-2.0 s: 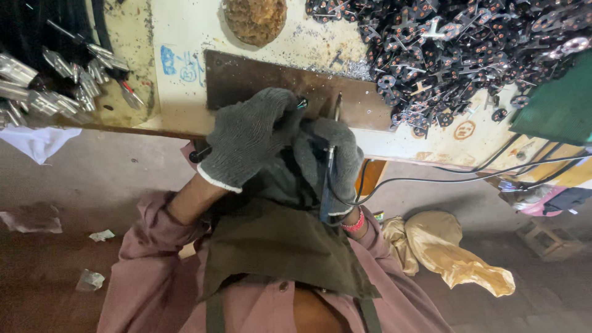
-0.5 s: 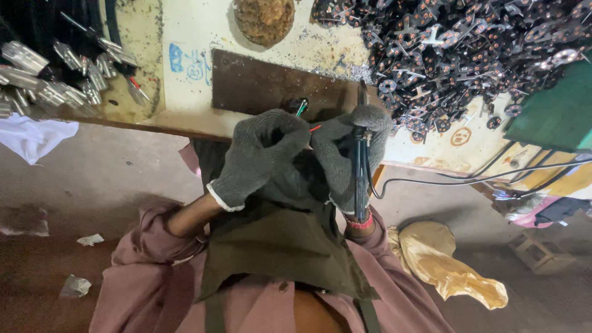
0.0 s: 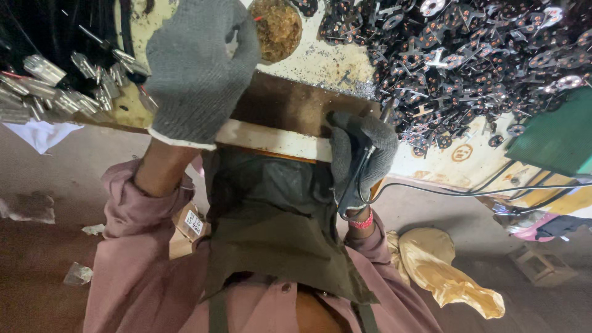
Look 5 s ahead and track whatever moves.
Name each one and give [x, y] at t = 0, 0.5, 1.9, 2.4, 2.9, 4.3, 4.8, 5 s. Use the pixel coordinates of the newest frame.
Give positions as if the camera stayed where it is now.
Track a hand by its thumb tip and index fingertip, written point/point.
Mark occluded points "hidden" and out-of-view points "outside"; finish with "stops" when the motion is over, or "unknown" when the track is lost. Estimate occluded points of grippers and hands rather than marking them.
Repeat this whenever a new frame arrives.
blue-handled soldering iron: [363, 162] [335, 164] [359, 174] [331, 181] [335, 174] [336, 173] [335, 174] [339, 171]
black cable with red and green wires: [231, 44] [273, 149] [253, 138] stops
left hand: [231, 20]/[235, 28] [296, 151]/[295, 144] [300, 125]/[292, 121] [304, 128]/[299, 120] [304, 129]/[300, 121] [302, 130]/[297, 126] [302, 129]/[296, 125] [305, 126]/[297, 124]
right hand: [339, 135]/[362, 128] [304, 148]/[327, 125] [330, 157]/[342, 143] [312, 170]/[322, 157] [312, 168]/[326, 155] [317, 164]/[328, 151] [319, 166]/[329, 151] [321, 165]/[331, 150]

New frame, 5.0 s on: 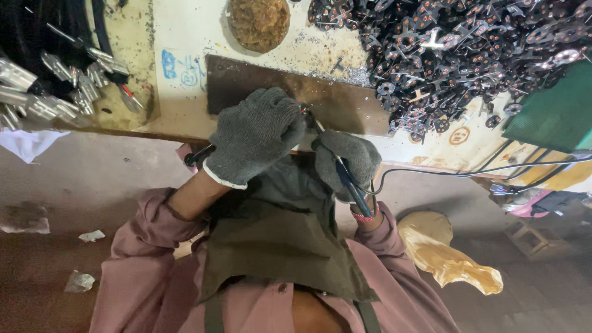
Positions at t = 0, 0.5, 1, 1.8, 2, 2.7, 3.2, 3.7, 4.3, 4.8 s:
blue-handled soldering iron: [337, 162] [339, 161] [367, 140] [335, 158] [314, 162] [343, 149] [360, 152] [363, 141] [360, 144] [359, 146]
black cable with red and green wires: [248, 132] [249, 132] [225, 127] [229, 127] [227, 129] [248, 135] [241, 139] [200, 76] outside hidden
small round black connector: [303, 110] [305, 108] [277, 100] [276, 99] [276, 101] [305, 115] hidden hidden hidden hidden
small round black connector: hidden hidden hidden hidden [324, 118] [323, 87] stops
left hand: [300, 118]/[291, 116] [299, 114]/[288, 117] [271, 108]/[263, 105] [272, 110]/[266, 101] [274, 109]/[266, 101] [297, 120]/[288, 120] [256, 142]/[250, 114] [395, 217]/[412, 182] [121, 11]/outside [38, 18]/outside
right hand: [318, 157]/[327, 141] [332, 151]/[339, 141] [341, 113]/[354, 91] [331, 137]/[326, 116] [318, 145]/[309, 124] [334, 144]/[337, 132] [346, 132]/[350, 121] [349, 123]/[355, 114] [346, 118]/[352, 110] [349, 117]/[354, 108]

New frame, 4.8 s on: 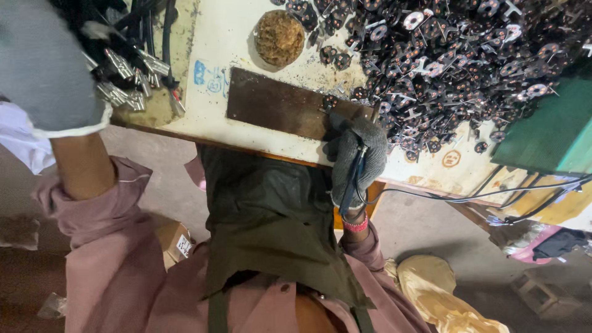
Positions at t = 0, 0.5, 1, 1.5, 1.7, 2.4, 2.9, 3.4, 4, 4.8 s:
blue-handled soldering iron: [359, 162] [389, 177] [354, 173] [353, 174] [342, 178] [359, 169] [342, 150] [324, 151] [334, 177] [338, 179]
black cable with red and green wires: hidden [304, 155] [274, 151] [279, 162] [275, 156] [277, 156] [211, 88] [244, 135] stops
small round black connector: [328, 102] [328, 102] [328, 102] [328, 102] [328, 102] [328, 102] [326, 103] [300, 115] [301, 117] [305, 116]
left hand: [100, 30]/[77, 9] [300, 160]/[304, 150] [292, 148]/[291, 140] [294, 162]/[295, 147] [292, 151]/[294, 142] [302, 153]/[302, 151] [265, 49]/[255, 55] [285, 121]/[279, 116] [290, 127]/[287, 124] [296, 132]/[294, 127]
right hand: [350, 135]/[354, 128] [358, 141]/[353, 140] [352, 158]/[357, 143] [312, 157]/[339, 144] [308, 160]/[335, 146] [321, 152]/[343, 140] [321, 120]/[344, 112] [301, 136]/[321, 120] [319, 167]/[328, 154] [325, 164]/[333, 157]

